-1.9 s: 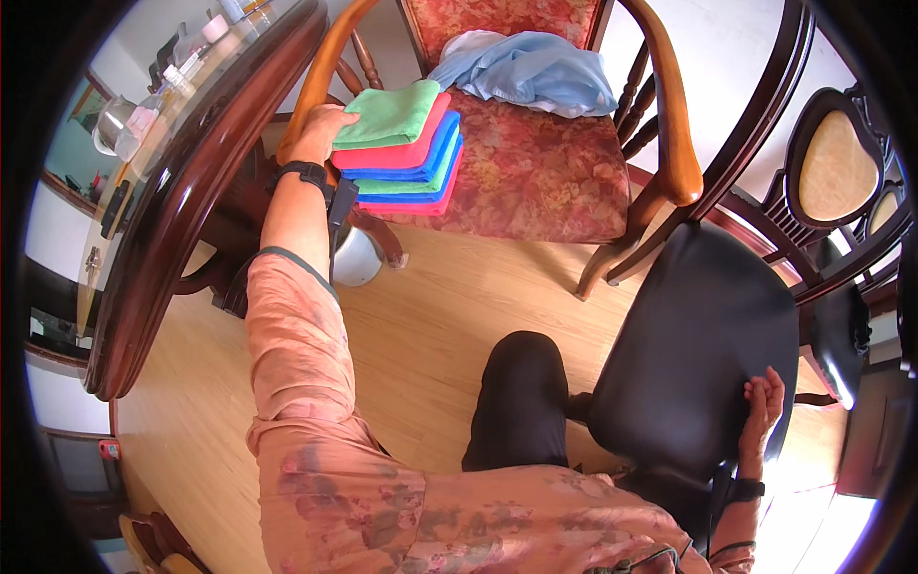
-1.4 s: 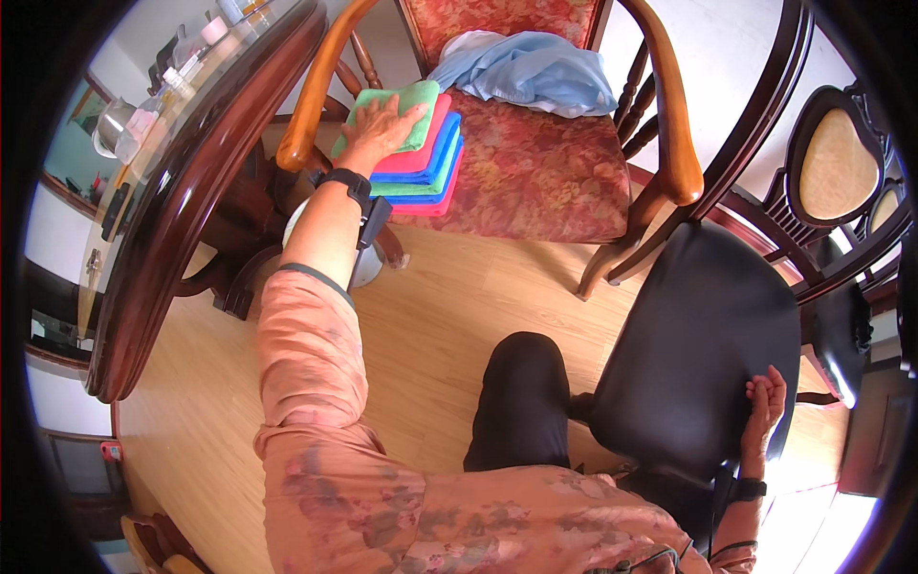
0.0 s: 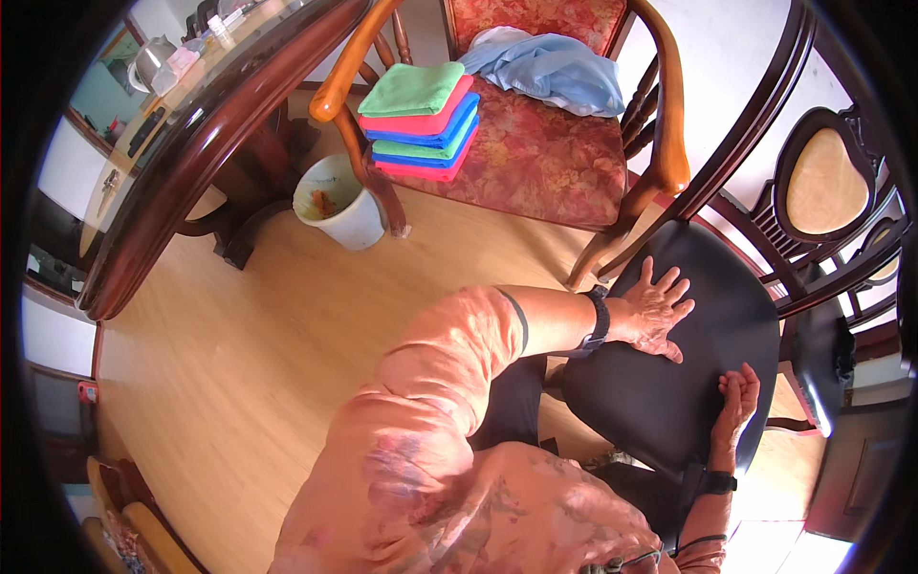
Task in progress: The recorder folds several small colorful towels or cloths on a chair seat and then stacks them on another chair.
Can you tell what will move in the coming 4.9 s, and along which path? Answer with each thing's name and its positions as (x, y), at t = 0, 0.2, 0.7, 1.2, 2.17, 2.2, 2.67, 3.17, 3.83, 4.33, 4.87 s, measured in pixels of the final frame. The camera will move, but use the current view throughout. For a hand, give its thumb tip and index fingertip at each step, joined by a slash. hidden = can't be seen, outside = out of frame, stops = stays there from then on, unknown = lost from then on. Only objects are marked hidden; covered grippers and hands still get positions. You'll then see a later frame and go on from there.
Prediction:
left hand: (677, 362)/(688, 300) (675, 363)/(687, 301) (606, 242)/(597, 193) (456, 164)/(436, 118) (424, 186)/(446, 144) (425, 187)/(447, 145) (425, 194)/(447, 157) (443, 228)/(451, 193) (622, 380)/(648, 319) (614, 360)/(641, 309) (616, 352)/(638, 298)
right hand: (737, 376)/(742, 364) (736, 378)/(741, 366) (736, 375)/(741, 361) (737, 375)/(742, 362) (739, 373)/(743, 359) (739, 374)/(742, 359) (738, 374)/(742, 361) (739, 373)/(743, 359) (735, 378)/(740, 362) (724, 362)/(730, 347) (685, 385)/(700, 369)

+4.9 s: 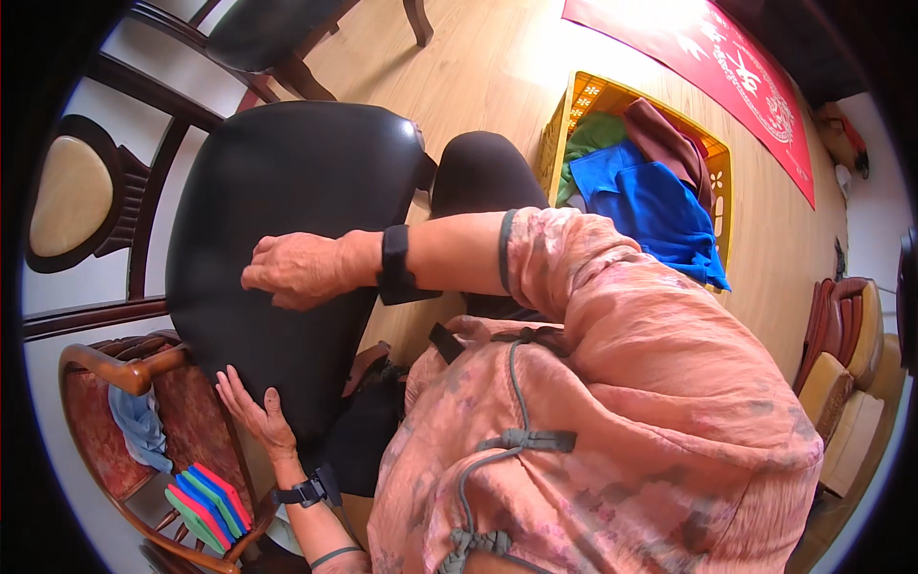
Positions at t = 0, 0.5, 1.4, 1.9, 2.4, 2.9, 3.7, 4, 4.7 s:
right hand: (277, 296)/(255, 282) (277, 293)/(268, 284) (293, 278)/(268, 273) (292, 278)/(269, 273) (290, 278)/(267, 273) (312, 290)/(280, 287) (329, 338)/(308, 323) (411, 290)/(398, 281) (656, 179)/(649, 171)

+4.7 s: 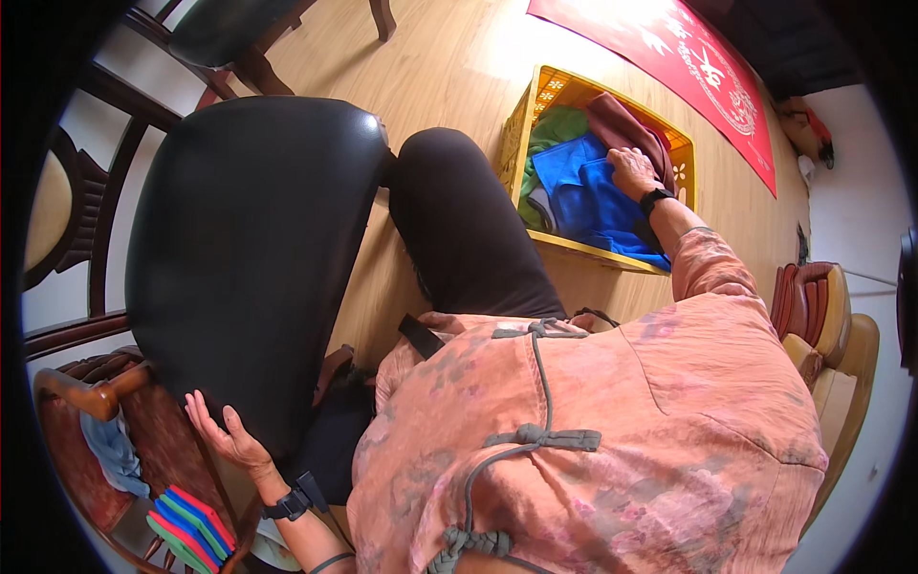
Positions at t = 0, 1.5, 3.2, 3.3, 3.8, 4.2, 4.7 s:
blue microfiber towel: (617, 205) (604, 201) hidden hidden (189, 395) (198, 388) (228, 380)
left hand: (223, 409)/(196, 392) (230, 399)/(201, 387) (223, 399)/(191, 388) (220, 398)/(176, 385) (290, 398)/(261, 379) (262, 422)/(250, 424) (242, 453)/(239, 457)
right hand: (618, 171)/(611, 162) (601, 129)/(601, 126) (116, 181)/(109, 174) (177, 327)/(162, 311) (269, 406)/(260, 385) (280, 400)/(270, 382) (284, 379)/(276, 361)

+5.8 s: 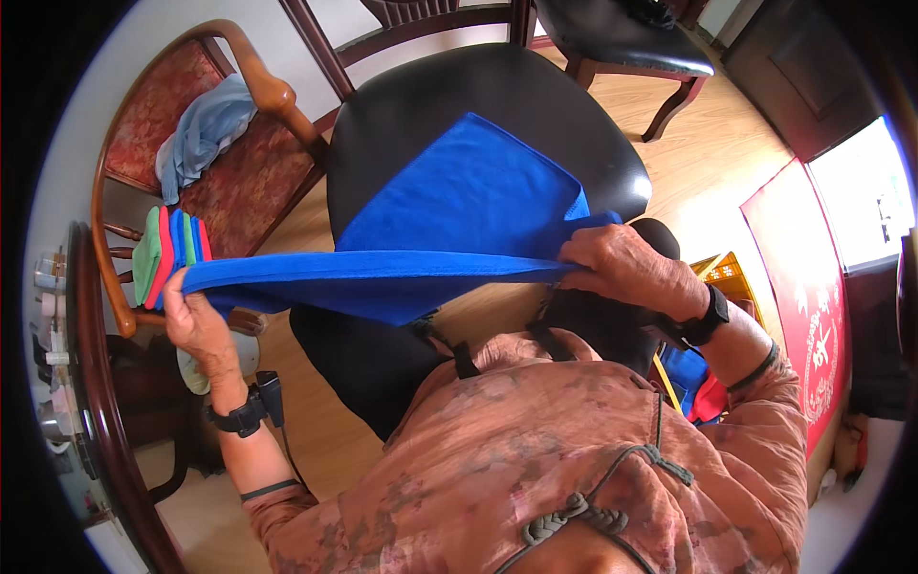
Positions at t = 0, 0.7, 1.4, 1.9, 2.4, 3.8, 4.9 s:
blue microfiber towel: (445, 230) (389, 49) (477, 125) (472, 146) (479, 145) (468, 147) (471, 171)
left hand: (187, 274)/(187, 269) (149, 66)/(142, 69) (311, 227)/(312, 213) (332, 277)/(336, 267) (405, 210)/(385, 179) (376, 270)/(349, 252) (366, 281)/(343, 261)
right hand: (572, 283)/(572, 266) outside (651, 164)/(649, 158) (661, 179)/(659, 175) (522, 153)/(525, 120) (614, 168)/(621, 148) (625, 196)/(626, 183)

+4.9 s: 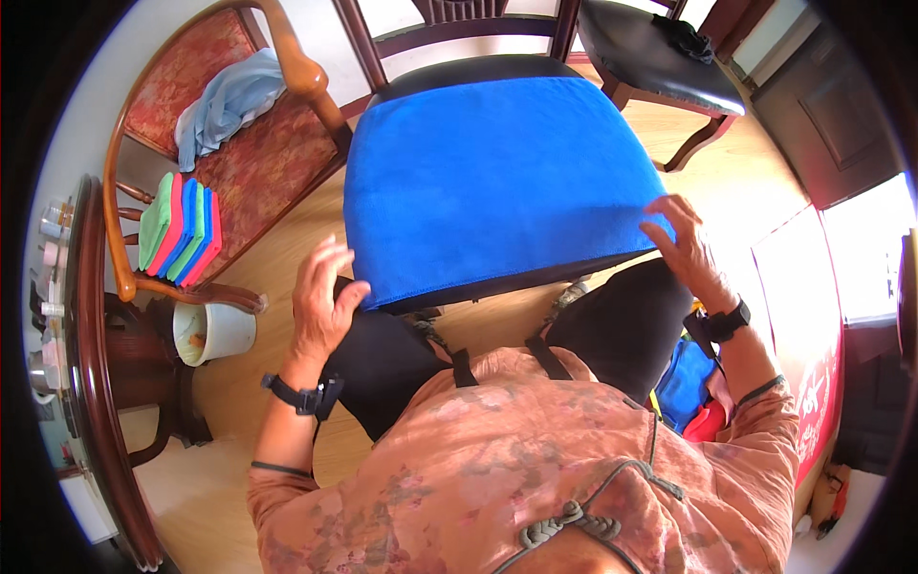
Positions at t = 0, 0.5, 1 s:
left hand: (376, 281)/(354, 257) (467, 230)/(454, 168) (388, 173)/(349, 136)
right hand: (643, 228)/(646, 215) (524, 216)/(518, 170) (613, 146)/(627, 121)

